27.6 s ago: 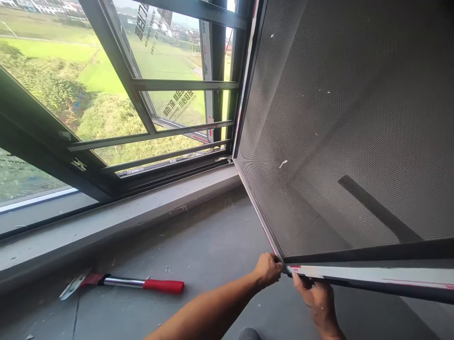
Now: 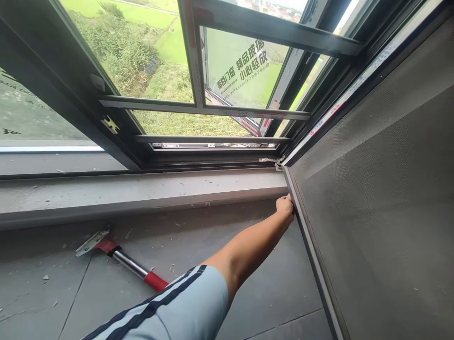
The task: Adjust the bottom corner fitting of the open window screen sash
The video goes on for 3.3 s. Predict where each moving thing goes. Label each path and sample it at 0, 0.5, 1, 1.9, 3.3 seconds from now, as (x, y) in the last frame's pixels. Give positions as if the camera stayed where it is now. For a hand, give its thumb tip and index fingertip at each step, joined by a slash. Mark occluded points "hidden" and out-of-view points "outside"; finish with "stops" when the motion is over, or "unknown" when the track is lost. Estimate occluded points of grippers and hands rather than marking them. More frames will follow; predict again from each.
strip of protective tape: (290, 201) (278, 228) (228, 256) (174, 294) hidden
left hand: (294, 191)/(293, 199) (283, 217)/(282, 217) (241, 235)/(241, 243) (211, 271)/(222, 267) unknown

